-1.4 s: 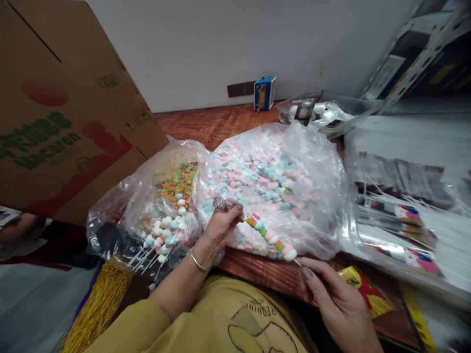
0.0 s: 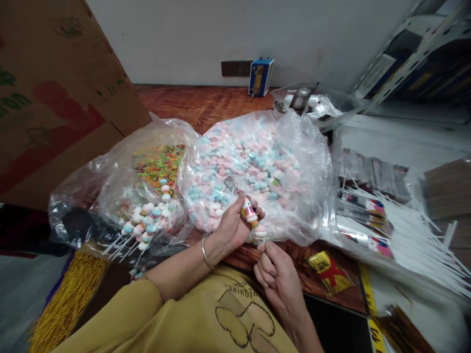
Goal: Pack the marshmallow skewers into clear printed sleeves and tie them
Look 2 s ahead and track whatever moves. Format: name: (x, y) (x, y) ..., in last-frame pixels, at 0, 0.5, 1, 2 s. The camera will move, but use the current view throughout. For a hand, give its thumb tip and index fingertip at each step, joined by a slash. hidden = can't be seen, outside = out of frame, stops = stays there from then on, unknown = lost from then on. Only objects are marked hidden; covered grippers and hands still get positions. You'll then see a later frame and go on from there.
left hand: (247, 190)/(248, 201) (258, 200)/(260, 206) (253, 185)/(247, 192) (255, 183)/(257, 188)
right hand: (265, 242)/(257, 250) (265, 246)/(260, 241) (268, 243)/(257, 246) (267, 252)/(262, 241)

